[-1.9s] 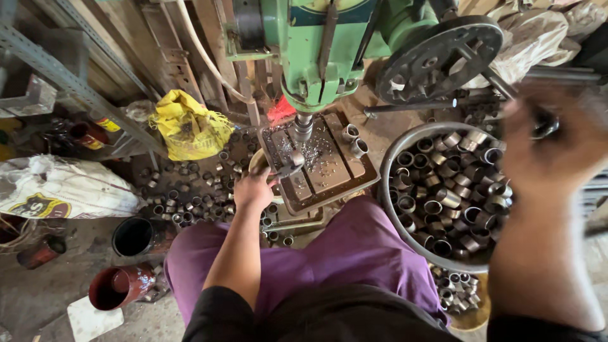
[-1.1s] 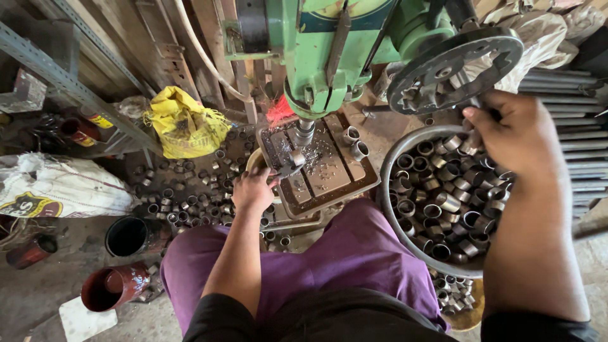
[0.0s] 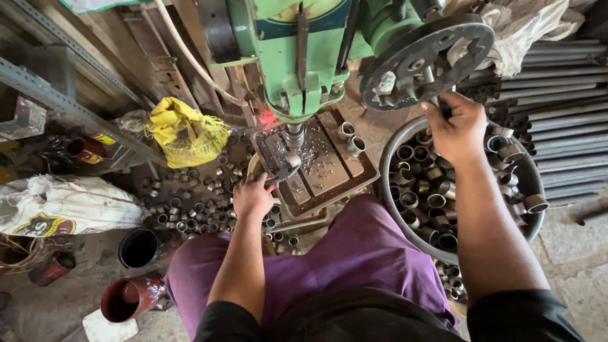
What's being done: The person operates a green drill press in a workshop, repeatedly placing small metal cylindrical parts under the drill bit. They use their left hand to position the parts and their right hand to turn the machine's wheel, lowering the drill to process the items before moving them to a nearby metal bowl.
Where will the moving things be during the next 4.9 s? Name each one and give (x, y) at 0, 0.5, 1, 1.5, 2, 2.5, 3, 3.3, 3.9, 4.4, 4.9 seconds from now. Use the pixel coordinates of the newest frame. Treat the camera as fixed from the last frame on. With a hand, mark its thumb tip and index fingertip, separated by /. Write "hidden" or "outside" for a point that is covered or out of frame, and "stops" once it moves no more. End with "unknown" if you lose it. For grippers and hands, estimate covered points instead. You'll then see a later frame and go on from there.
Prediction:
drill press feed handle: (432, 90) (433, 81) (442, 85) (453, 54) (455, 46) (466, 62) (445, 75) (437, 68) (502, 69) (484, 69) (493, 58)
metal pliers: (278, 175) (280, 176) (283, 176) (284, 174) (282, 175) (281, 176) (280, 176) (277, 173) (277, 173) (276, 173) (212, 214)
left hand: (275, 183)/(266, 177) (276, 185)/(268, 179) (279, 184)/(270, 180) (276, 185)/(270, 178) (275, 187)/(268, 178) (274, 186)/(267, 180) (273, 186)/(267, 181) (272, 183)/(265, 177) (273, 184)/(266, 176) (270, 186)/(262, 179) (231, 218)/(222, 211)
right hand: (426, 104)/(427, 93) (426, 101)/(425, 103) (425, 95)/(426, 103) (427, 52)/(424, 45) outside (476, 87)/(476, 85) (438, 96)/(444, 88) (436, 95)/(440, 88) (528, 107)/(568, 78) (509, 144)/(553, 123) (409, 199)/(413, 189)

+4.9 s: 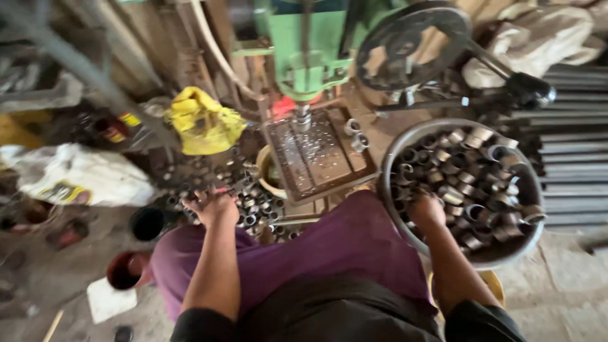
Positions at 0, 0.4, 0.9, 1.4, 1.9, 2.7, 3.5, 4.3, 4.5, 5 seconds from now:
drill press feed handle: (489, 65) (489, 65) (489, 65) (489, 65) (492, 79) (464, 89) (439, 94) (432, 88) stops
metal pliers: (219, 193) (246, 178) (320, 182) (309, 179) (284, 165) stops
short metal sleeve: hidden (405, 178) (348, 172) (328, 166) (299, 153) stops
left hand: (236, 199)/(228, 192) (251, 197)/(250, 189) (303, 195)/(311, 192) (293, 188)/(294, 180) (279, 173)/(274, 166) stops
right hand: (406, 200)/(412, 191) (413, 173)/(407, 177) (351, 175)/(354, 166) (342, 169)/(348, 151) (484, 87)/(498, 70) (453, 107)/(463, 86) (429, 105)/(438, 92) (423, 104)/(429, 96) (421, 108)/(423, 97) (419, 104)/(419, 95)

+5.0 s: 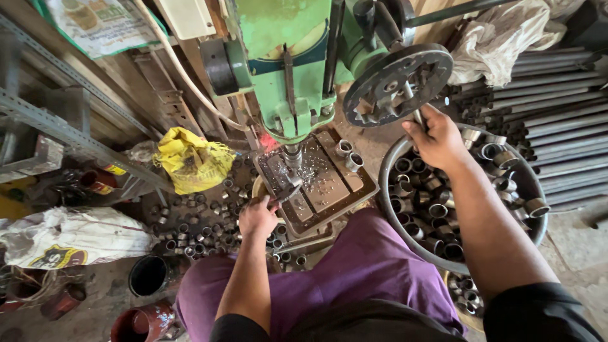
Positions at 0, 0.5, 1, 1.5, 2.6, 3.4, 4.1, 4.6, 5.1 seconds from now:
drill press feed handle: (413, 105) (408, 101) (421, 88) (437, 89) (427, 98) (463, 71) stops
metal pliers: (283, 196) (284, 195) (283, 195) (283, 195) (284, 196) (283, 195) (223, 233) (256, 218) (312, 213)
left hand: (278, 206)/(270, 201) (276, 207)/(268, 202) (275, 205)/(267, 199) (275, 206)/(266, 201) (275, 206)/(267, 197) (279, 206)/(268, 203) (231, 241)/(223, 236) (246, 244)/(249, 235) (298, 230)/(300, 224)
right hand: (405, 124)/(404, 115) (397, 124)/(398, 123) outside (438, 101)/(426, 86) (423, 119)/(422, 109) (497, 87)/(569, 39) (411, 213)/(423, 207) (396, 196)/(408, 186) (393, 186)/(390, 178)

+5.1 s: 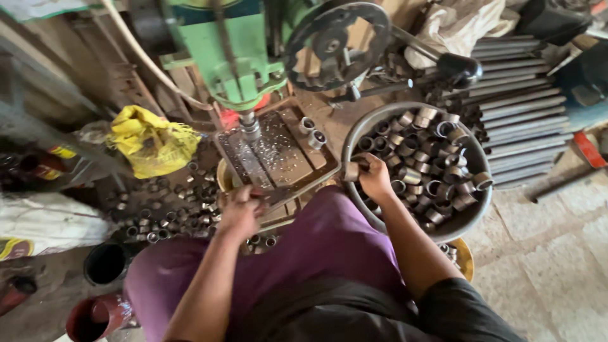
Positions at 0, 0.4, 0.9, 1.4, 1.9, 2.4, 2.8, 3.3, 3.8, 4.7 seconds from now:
drill press feed handle: (410, 43) (410, 43) (410, 43) (404, 56) (383, 79) (373, 81) (371, 84) (372, 86) (373, 82) (379, 69)
metal pliers: (275, 196) (284, 197) (276, 197) (242, 176) stops
short metal sleeve: (350, 171) (309, 183) (294, 180) (255, 160) stops
left hand: (261, 213)/(264, 207) (265, 218)/(278, 203) (259, 208)/(265, 197) (238, 185)/(234, 176) (240, 185)/(234, 179) (240, 183)/(233, 177) (239, 183)/(232, 176) (240, 185)/(235, 179) stops
right hand: (355, 168)/(352, 161) (318, 177)/(312, 173) (311, 174)/(308, 163) (397, 75)/(405, 55) (384, 100)/(386, 78) (368, 102)/(368, 83) (365, 102)/(372, 83) (366, 100)/(370, 88) (363, 98)/(365, 88) (368, 76)/(364, 71)

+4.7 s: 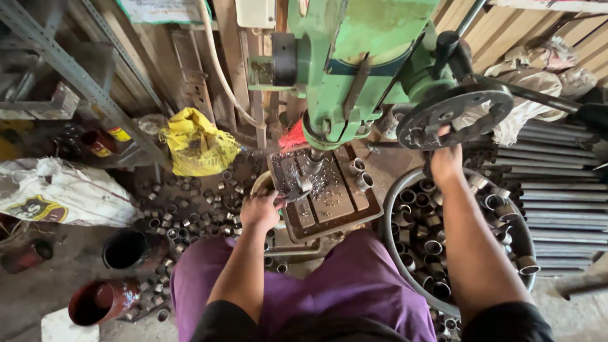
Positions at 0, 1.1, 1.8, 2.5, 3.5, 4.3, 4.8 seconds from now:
drill press feed handle: (447, 123) (455, 132) (449, 133) (473, 150) (500, 140) stops
metal pliers: (290, 196) (289, 195) (289, 197) (288, 192) (221, 211) (333, 227) (318, 237)
short metal sleeve: hidden hidden hidden hidden hidden (356, 209) (339, 219)
left hand: (283, 204)/(278, 197) (281, 203)/(277, 197) (283, 204)/(276, 198) (284, 204)/(276, 194) (222, 233)/(215, 221) (315, 259)/(311, 252) (304, 265)/(306, 256)
right hand: (440, 129)/(435, 123) (447, 158)/(455, 146) (443, 151)/(445, 146) (503, 182)/(577, 164) (414, 210)/(414, 209) (358, 218)/(364, 206) (342, 230)/(346, 212)

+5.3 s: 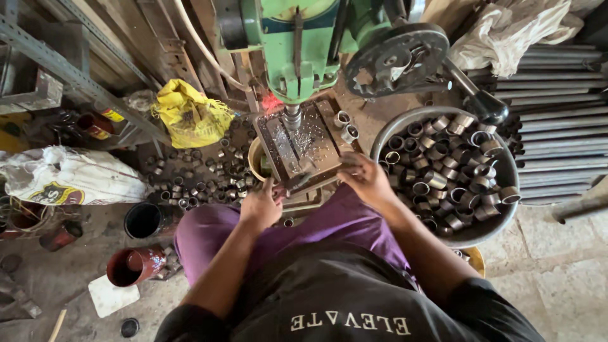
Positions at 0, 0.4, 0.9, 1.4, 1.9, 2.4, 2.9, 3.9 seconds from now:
drill press feed handle: (458, 76) (465, 76) (446, 86) (452, 82) (435, 82) (424, 85) (422, 87) (426, 90)
metal pliers: (291, 183) (281, 159) (284, 155) (284, 155) (282, 156) (282, 157) (281, 156) (286, 156)
short metal sleeve: (308, 167) (294, 146) (298, 142) (298, 142) (297, 143) (295, 145) (295, 144) (300, 145)
left hand: (279, 198)/(272, 182) (272, 168)/(266, 160) (276, 163)/(271, 151) (278, 162)/(270, 156) (276, 163)/(268, 158) stops
right hand: (339, 175)/(341, 154) (476, 112)/(478, 104) (444, 102)/(445, 85) (450, 100)/(446, 89) (431, 104)/(429, 98) (419, 102)/(423, 111) (417, 99)/(420, 107) (426, 91)/(421, 101)

